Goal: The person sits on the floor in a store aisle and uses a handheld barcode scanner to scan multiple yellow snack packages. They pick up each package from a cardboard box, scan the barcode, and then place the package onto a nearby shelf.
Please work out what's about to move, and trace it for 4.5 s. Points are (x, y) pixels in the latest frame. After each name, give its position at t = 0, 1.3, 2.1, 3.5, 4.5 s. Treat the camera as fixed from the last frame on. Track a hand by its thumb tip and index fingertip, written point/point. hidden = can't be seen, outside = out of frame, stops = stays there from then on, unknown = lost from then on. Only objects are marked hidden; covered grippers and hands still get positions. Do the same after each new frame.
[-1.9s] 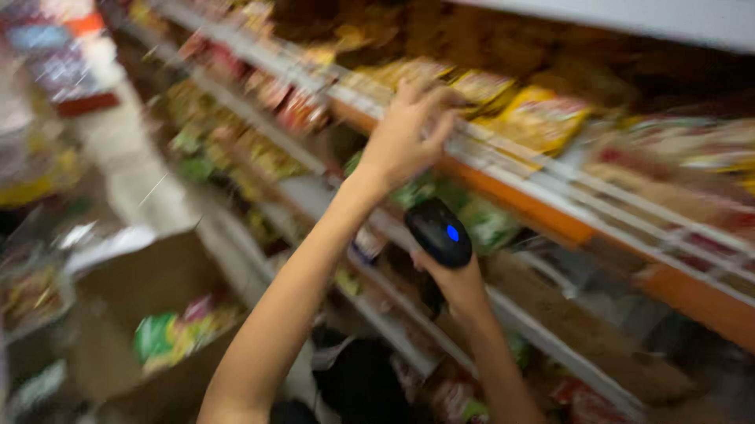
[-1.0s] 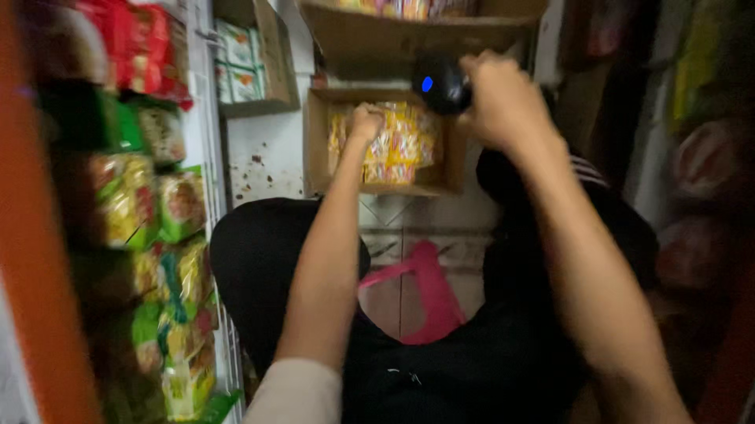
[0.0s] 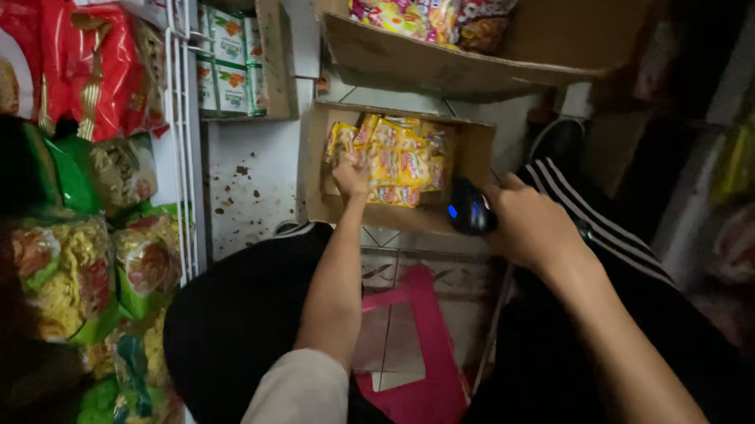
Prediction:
black handheld barcode scanner: (470, 208) (523, 153) (737, 151) (513, 261) (527, 259)
strip of yellow sachets: (368, 153) (432, 190) (503, 162) (376, 214) (446, 203)
left hand: (368, 150)/(353, 150) (418, 235)/(414, 177) (437, 228)/(410, 197) (376, 164)/(376, 138) (447, 202)/(438, 192)
right hand: (499, 233)/(490, 199) (466, 209)/(482, 170) (637, 177)/(642, 113) (462, 288)/(462, 267) (543, 300)/(554, 256)

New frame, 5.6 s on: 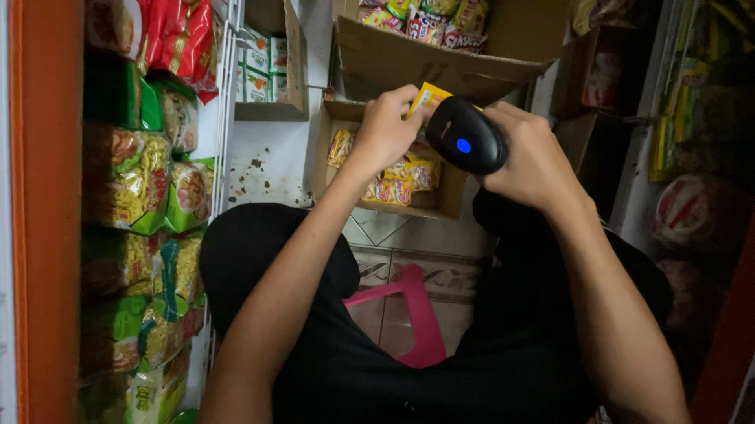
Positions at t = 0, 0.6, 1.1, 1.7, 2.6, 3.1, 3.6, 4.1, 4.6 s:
black handheld barcode scanner: (466, 135) (530, 99) (479, 138) (468, 144) (500, 118) (475, 137) (467, 138) (559, 89) (486, 135)
strip of yellow sachets: (427, 106) (459, 97) (435, 107) (434, 115) (449, 103) (424, 117) (430, 110) (468, 99) (439, 115)
left hand: (425, 107)/(425, 103) (454, 145)/(460, 105) (423, 123)/(423, 91) (416, 123)/(411, 109) (435, 144)/(437, 109) (420, 116)/(413, 104) (426, 115)/(420, 102) (456, 128)/(458, 93) (432, 118)/(433, 99)
right hand: (484, 166)/(472, 118) (507, 136)/(500, 108) (492, 171)/(496, 138) (487, 170)/(481, 133) (468, 145)/(470, 123) (498, 165)/(491, 130) (491, 171)/(482, 125) (522, 122)/(509, 94) (509, 166)/(501, 128)

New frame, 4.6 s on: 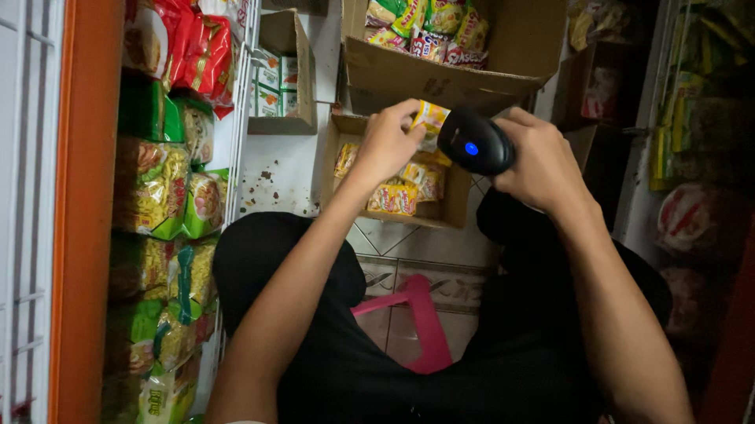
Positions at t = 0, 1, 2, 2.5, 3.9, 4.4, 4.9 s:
black handheld barcode scanner: (474, 141) (482, 126) (473, 154) (465, 151) (467, 146) (463, 144) (472, 132)
strip of yellow sachets: (429, 124) (435, 110) (430, 127) (428, 122) (428, 117) (426, 116) (436, 96)
left hand: (422, 127)/(423, 109) (429, 136)/(429, 93) (414, 138)/(422, 113) (418, 134)/(425, 115) (411, 122)/(415, 99) (411, 122)/(417, 98) (417, 98)/(417, 77)
right hand: (498, 171)/(488, 135) (467, 162)/(465, 145) (491, 183)/(482, 144) (483, 179)/(477, 140) (488, 174)/(489, 135) (485, 171)/(480, 132) (453, 170)/(455, 150)

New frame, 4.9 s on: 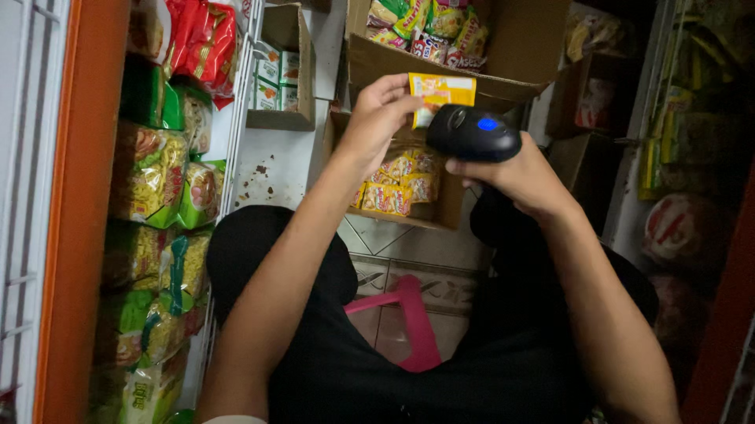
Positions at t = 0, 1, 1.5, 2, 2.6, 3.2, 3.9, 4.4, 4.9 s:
black handheld barcode scanner: (474, 134) (487, 149) (477, 153) (525, 118) (490, 146) (467, 160) (464, 158) (463, 159) (467, 153)
strip of yellow sachets: (440, 98) (432, 131) (432, 126) (449, 113) (425, 142) (425, 136) (427, 136) (426, 132) (433, 123)
left hand: (421, 98)/(422, 78) (429, 135)/(433, 123) (435, 131)/(433, 122) (425, 134)/(439, 96) (421, 147)/(421, 131) (419, 144)/(421, 128) (420, 143)/(427, 127) (417, 144)/(427, 125) (424, 134)/(430, 120)
right hand: (453, 171)/(456, 151) (496, 179)/(496, 144) (497, 183)/(497, 150) (495, 152)/(492, 127) (492, 174)/(495, 135) (484, 190)/(482, 154) (484, 189)/(481, 149) (482, 188)/(481, 151) (473, 182)/(473, 141)

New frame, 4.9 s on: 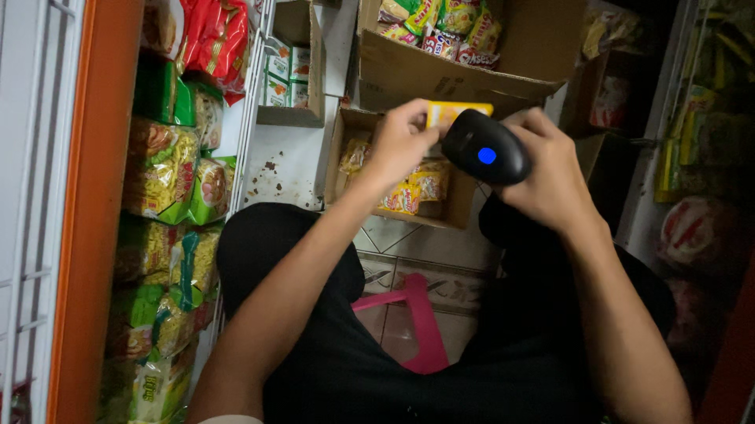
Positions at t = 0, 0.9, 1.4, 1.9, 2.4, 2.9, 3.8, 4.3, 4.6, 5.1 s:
black handheld barcode scanner: (486, 147) (584, 135) (485, 142) (462, 154) (466, 157) (473, 154) (471, 146) (514, 96) (462, 140) (466, 136)
strip of yellow sachets: (448, 119) (462, 193) (428, 138) (425, 135) (437, 125) (435, 126) (434, 119) (441, 133) (420, 118) (419, 125)
left hand: (439, 130)/(445, 116) (457, 197)/(463, 144) (429, 143)/(424, 131) (416, 148)/(429, 126) (420, 137)/(427, 118) (424, 138)/(427, 123) (433, 127)/(435, 118) (433, 125)/(437, 120) (421, 130)/(426, 114) (412, 133)/(412, 105)
right hand: (491, 176)/(492, 134) (586, 193)/(534, 164) (490, 174)/(495, 142) (488, 185)/(480, 145) (486, 187)/(483, 145) (495, 179)/(490, 142) (485, 171)/(477, 129) (484, 122)/(475, 106) (486, 167)/(477, 133) (475, 166)/(476, 128)

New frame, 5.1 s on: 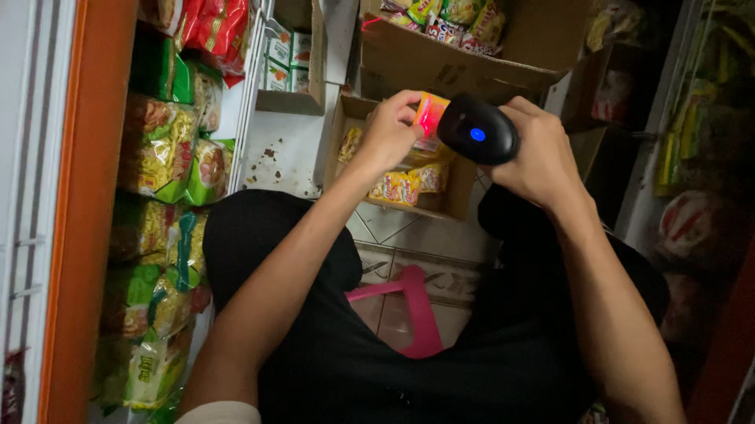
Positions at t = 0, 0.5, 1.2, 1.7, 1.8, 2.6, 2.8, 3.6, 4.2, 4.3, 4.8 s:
black handheld barcode scanner: (477, 130) (483, 109) (474, 137) (470, 150) (466, 150) (497, 108) (481, 126) (474, 135) (492, 124) (483, 128) (661, 73)
strip of yellow sachets: (431, 118) (429, 101) (431, 118) (434, 125) (433, 118) (441, 148) (432, 139) (429, 125) (421, 141) (408, 153) (489, 155)
left hand: (423, 125)/(425, 97) (419, 96)/(427, 82) (426, 120)/(432, 107) (421, 129)/(432, 110) (424, 127)/(431, 112) (427, 118)/(432, 120) (423, 130)/(428, 113) (429, 124)/(434, 108) (395, 93)/(404, 96) (398, 97)/(409, 106) (398, 168)/(396, 193)
right hand: (484, 161)/(488, 122) (462, 144)/(461, 130) (495, 167)/(493, 127) (488, 176)/(485, 139) (490, 180)/(487, 140) (468, 140)/(469, 124) (480, 149)/(490, 126) (480, 159)/(477, 125) (472, 160)/(465, 139) (470, 172)/(462, 150) (630, 76)/(627, 76)

